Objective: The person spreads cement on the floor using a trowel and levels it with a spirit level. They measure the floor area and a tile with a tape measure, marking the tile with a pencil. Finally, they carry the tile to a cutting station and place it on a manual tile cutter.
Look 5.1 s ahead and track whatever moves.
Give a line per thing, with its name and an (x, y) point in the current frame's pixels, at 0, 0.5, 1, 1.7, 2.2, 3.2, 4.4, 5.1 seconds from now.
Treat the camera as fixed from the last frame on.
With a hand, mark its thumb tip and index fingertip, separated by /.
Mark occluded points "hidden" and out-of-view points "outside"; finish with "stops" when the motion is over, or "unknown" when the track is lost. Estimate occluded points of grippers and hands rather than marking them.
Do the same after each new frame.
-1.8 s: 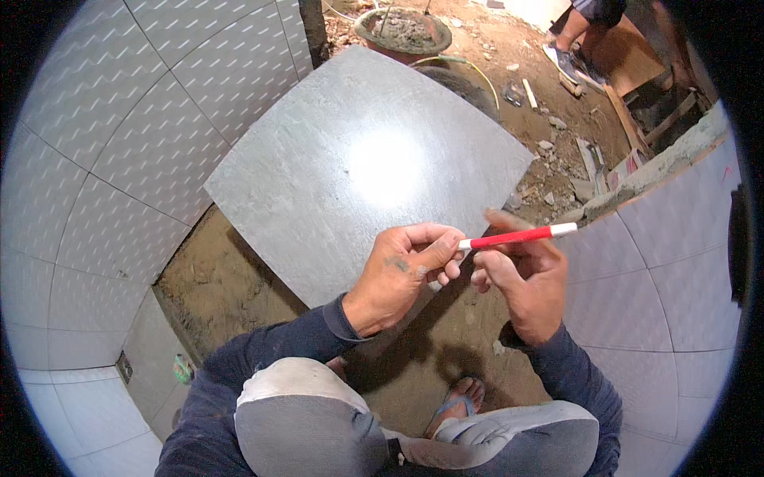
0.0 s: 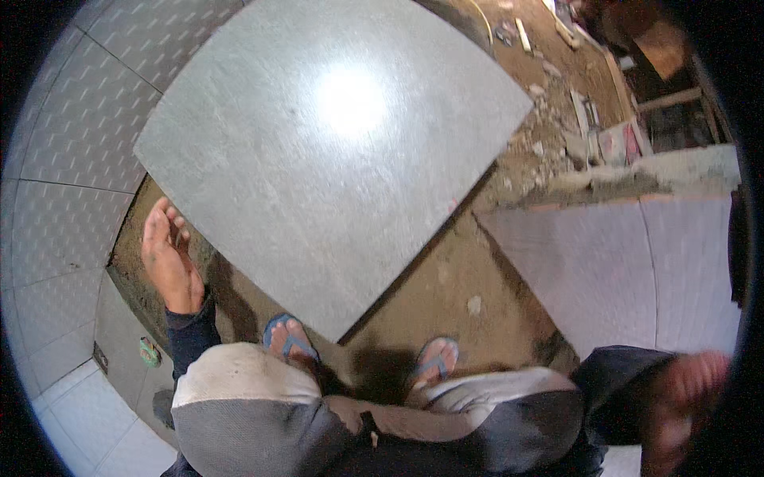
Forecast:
large square gray tile: (334, 149) (301, 150) (260, 68) hidden hidden hidden hidden hidden
left hand: (157, 215)/(167, 200) (176, 232)/(196, 217) (117, 281)/(141, 265) unknown

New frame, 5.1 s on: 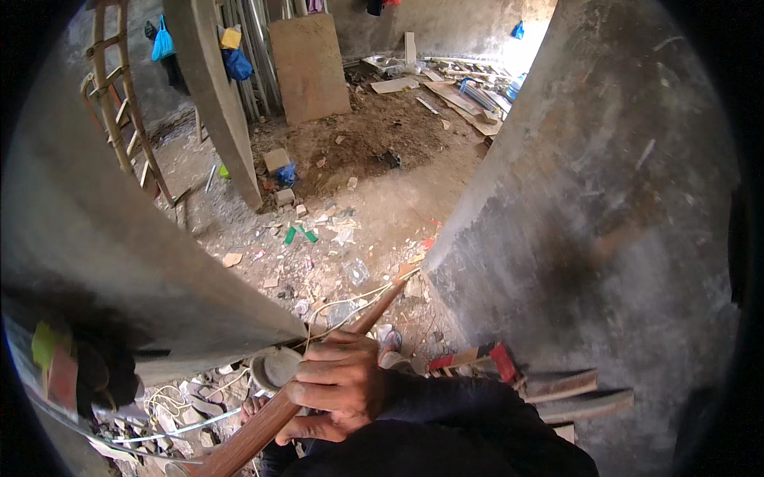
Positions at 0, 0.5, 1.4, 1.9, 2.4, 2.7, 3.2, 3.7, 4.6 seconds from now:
large square gray tile: (286, 403) (330, 205) (397, 75) (438, 53) (473, 48) (487, 39) (488, 55) (492, 89) (469, 118)
left hand: (237, 398)/(247, 405) (261, 283)/(271, 284) (338, 94)/(344, 96) (390, 66)/(393, 68) (437, 52)/(438, 55) (447, 46)/(444, 48) (463, 59)/(458, 60) (467, 73)/(467, 77) (451, 110)/(449, 116)
right hand: (289, 436)/(307, 395) (348, 139)/(357, 131) (433, 34)/(440, 37) (469, 27)/(473, 31) (504, 37)/(507, 40) (516, 36)/(518, 41) (514, 50)/(513, 55) (514, 79)/(514, 82) (486, 106)/(487, 110)

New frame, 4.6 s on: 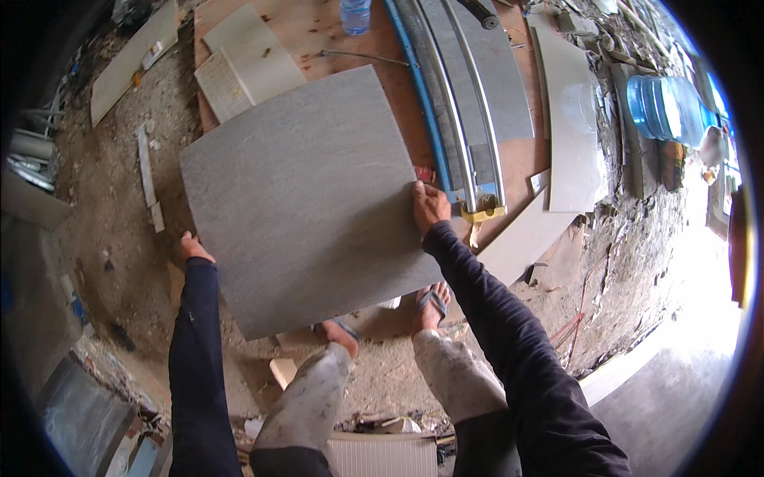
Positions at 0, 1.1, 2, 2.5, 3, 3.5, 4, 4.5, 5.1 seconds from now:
large square gray tile: (308, 203) (306, 184) (325, 189) (325, 189) (325, 189) (325, 189) (323, 184) (321, 189) (326, 189)
long gray tile offcut: (492, 66) (484, 73) (565, 154) (571, 163) stops
small plastic water bottle with blue cap: (355, 12) (355, 12) (367, 12) (217, 20) stops
blue tile cutter lever handle: (468, 5) (468, 5) (468, 5) (468, 5) (468, 5) outside (516, 186) (505, 239) (505, 239)
left hand: (183, 230)/(194, 232) (207, 205)/(212, 217) outside outside outside (230, 21)/(221, 6) (224, 186)/(212, 180) (215, 228)/(217, 229) (220, 226)/(226, 224)
right hand: (418, 181)/(419, 191) (522, 94)/(522, 107) (578, 191)/(573, 196) (585, 201)/(583, 201) (605, 211)/(610, 205) (492, 5)/(485, 17) (533, 262)/(530, 265) (423, 64)/(419, 55) (355, 43)/(369, 54)

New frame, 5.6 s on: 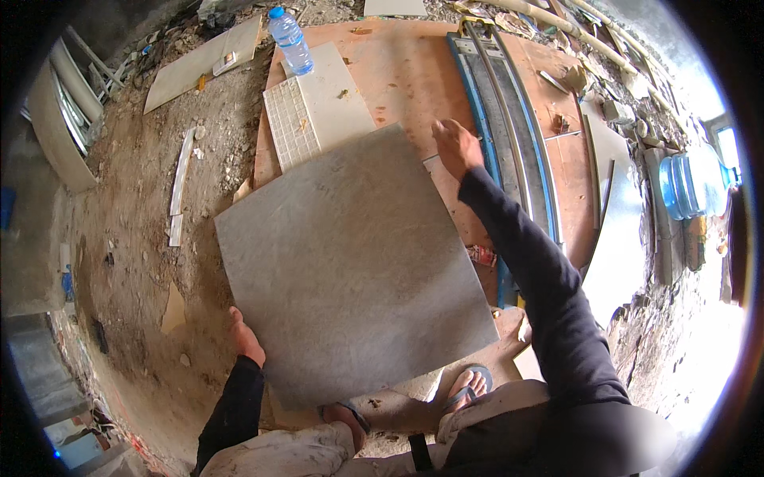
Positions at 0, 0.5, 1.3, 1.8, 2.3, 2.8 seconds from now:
large square gray tile: (349, 265) (351, 258) (403, 176) (412, 184) (436, 159) (447, 146)
left hand: (232, 307)/(237, 310) (229, 285)/(236, 288) (280, 143)/(280, 154) (283, 147)/(279, 159) (316, 130)/(312, 145) (345, 121)/(343, 136)
right hand: (437, 123)/(443, 127) (477, 241)/(470, 256) (500, 191)/(504, 200) (483, 287)/(469, 289) (511, 258)/(505, 253) (586, 253)/(582, 240)

